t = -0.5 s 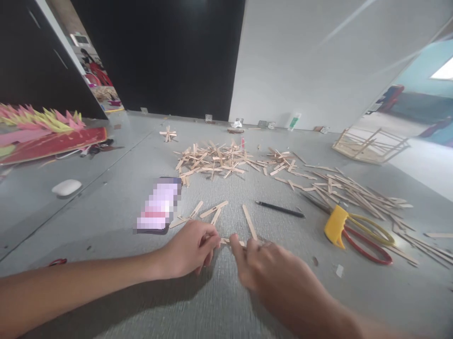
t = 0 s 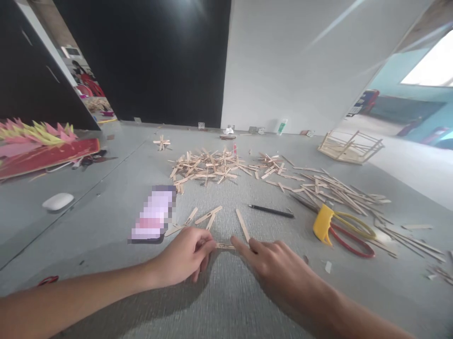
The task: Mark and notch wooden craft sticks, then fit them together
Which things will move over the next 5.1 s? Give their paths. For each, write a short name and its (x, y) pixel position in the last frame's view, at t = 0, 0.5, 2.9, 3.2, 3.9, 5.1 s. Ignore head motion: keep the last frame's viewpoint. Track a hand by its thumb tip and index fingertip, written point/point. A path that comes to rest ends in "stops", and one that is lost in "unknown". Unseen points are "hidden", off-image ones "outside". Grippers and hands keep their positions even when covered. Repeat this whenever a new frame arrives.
yellow utility knife: (323, 224) (320, 221) hidden (285, 226) (287, 254) (282, 271)
thin pointed carving tool: (225, 249) (296, 234) stops
marked wooden craft stick: (224, 246) (226, 243) (240, 265) (238, 263) (235, 260) (233, 258)
left hand: (218, 241)/(210, 261) (219, 244)/(213, 256) (228, 305)/(237, 272) (223, 301)/(239, 270) (228, 299)/(239, 267) (231, 301)/(239, 271)
right hand: (268, 258)/(233, 240) (313, 214)/(317, 221) unknown

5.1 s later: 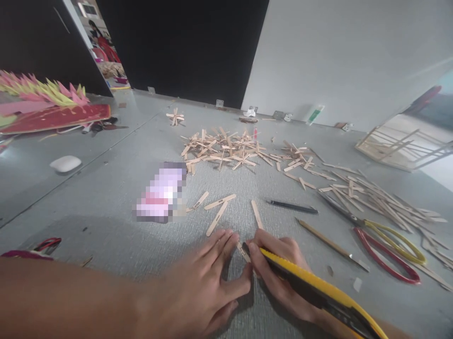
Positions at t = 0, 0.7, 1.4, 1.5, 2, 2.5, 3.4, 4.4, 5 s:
yellow utility knife: (319, 290) (326, 302) (337, 287) (340, 288) (331, 290) (322, 309) (337, 272) (326, 280) (318, 280)
marked wooden craft stick: (244, 254) (244, 257) (246, 257) (248, 260) (246, 257) (243, 254) (252, 269) (249, 262) (248, 265)
left hand: (238, 300)/(250, 270) (232, 301)/(254, 272) (233, 308)/(252, 273) (232, 308)/(252, 273) (234, 309)/(254, 272) (232, 301)/(250, 274) (239, 286)/(242, 276) (232, 315)/(254, 277) (237, 296)/(244, 267)
right hand: (248, 248)/(261, 266) (249, 251)/(264, 270) (254, 245)/(266, 268) (253, 244)/(265, 266) (250, 248)/(263, 266) (249, 255)/(265, 272) (265, 232)/(271, 254) (255, 252)/(265, 274) (257, 252)/(258, 266)

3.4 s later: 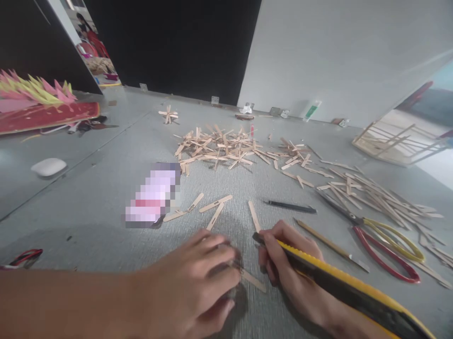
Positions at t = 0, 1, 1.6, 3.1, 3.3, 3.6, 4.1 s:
yellow utility knife: (340, 282) (332, 292) (318, 287) (349, 204) stops
thin pointed carving tool: (331, 245) (331, 245) (331, 245) hidden hidden (257, 227) (263, 230)
marked wooden craft stick: (248, 277) (246, 268) (245, 272) (219, 259) (224, 245) (222, 241) (223, 260)
left hand: (235, 297)/(238, 284) (228, 326)/(251, 284) (234, 306)/(241, 274) (172, 270)/(200, 246) (179, 262)/(192, 255) (197, 245)/(203, 253) (198, 244)/(204, 257)
right hand: (262, 236)/(269, 260) (251, 259)/(263, 281) (254, 259)/(255, 274) unknown

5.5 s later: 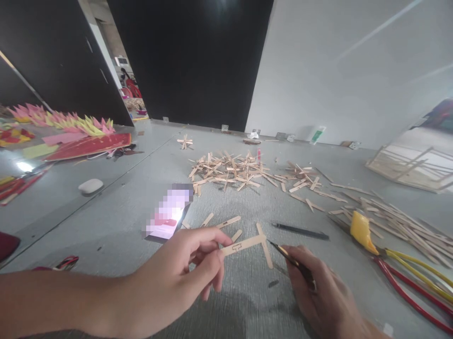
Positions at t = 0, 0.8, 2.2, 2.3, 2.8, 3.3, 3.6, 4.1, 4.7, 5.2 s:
thin pointed carving tool: (292, 261) (267, 272) (245, 271) (245, 271) (248, 274) (260, 296) (247, 276) (242, 270) (240, 278) (238, 273)
marked wooden craft stick: (239, 247) (230, 265) (236, 272) (236, 271) (235, 272) (237, 276) (237, 271) (234, 269) (236, 267) (234, 261)
left hand: (226, 249)/(229, 251) (222, 258)/(214, 274) (224, 268)/(212, 280) (223, 267)/(213, 280) (223, 265)/(209, 283) (227, 273)/(207, 293) (228, 269)/(209, 291) (225, 268)/(206, 284) (225, 267)/(216, 287) (222, 264)/(219, 282)
right hand: (295, 265)/(283, 254) (276, 278)/(260, 263) (277, 288)/(254, 270) (276, 289)/(254, 269) (268, 291)/(256, 291) (295, 314)/(253, 278) (299, 300)/(257, 274) (278, 276)/(263, 278) (276, 286)/(262, 289) (278, 282)/(261, 283)

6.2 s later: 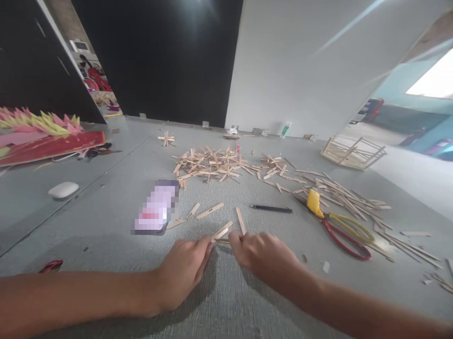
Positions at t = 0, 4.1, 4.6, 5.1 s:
left hand: (211, 243)/(209, 257) (208, 250)/(205, 259) (203, 250)/(202, 259) (208, 245)/(205, 255)

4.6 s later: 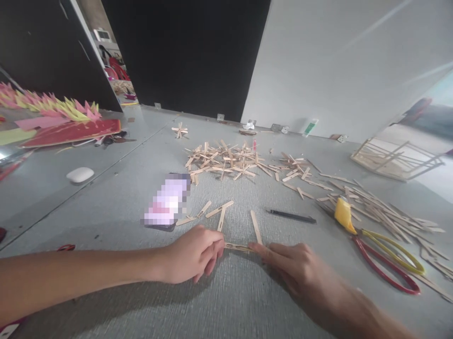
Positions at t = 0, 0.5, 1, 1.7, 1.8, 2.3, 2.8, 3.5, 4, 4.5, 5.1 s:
thin pointed carving tool: (244, 250) (245, 247) (245, 245) (256, 251) (257, 246) (263, 254) (251, 254) (229, 231) (243, 244) (256, 257) (230, 259)
marked wooden craft stick: (234, 246) (231, 240) (234, 240) (235, 239) (234, 236) (230, 222) (222, 219) (224, 209) (228, 213) (237, 221) (231, 216)
left hand: (214, 253)/(213, 264) (219, 248)/(215, 259) (217, 247)/(214, 262) (225, 243)/(212, 260) (225, 243)/(212, 260) (238, 245)/(234, 236) (234, 234)/(229, 256) (225, 223)/(219, 247) (225, 230)/(217, 254) (227, 236)/(216, 254) (226, 223)/(217, 252)

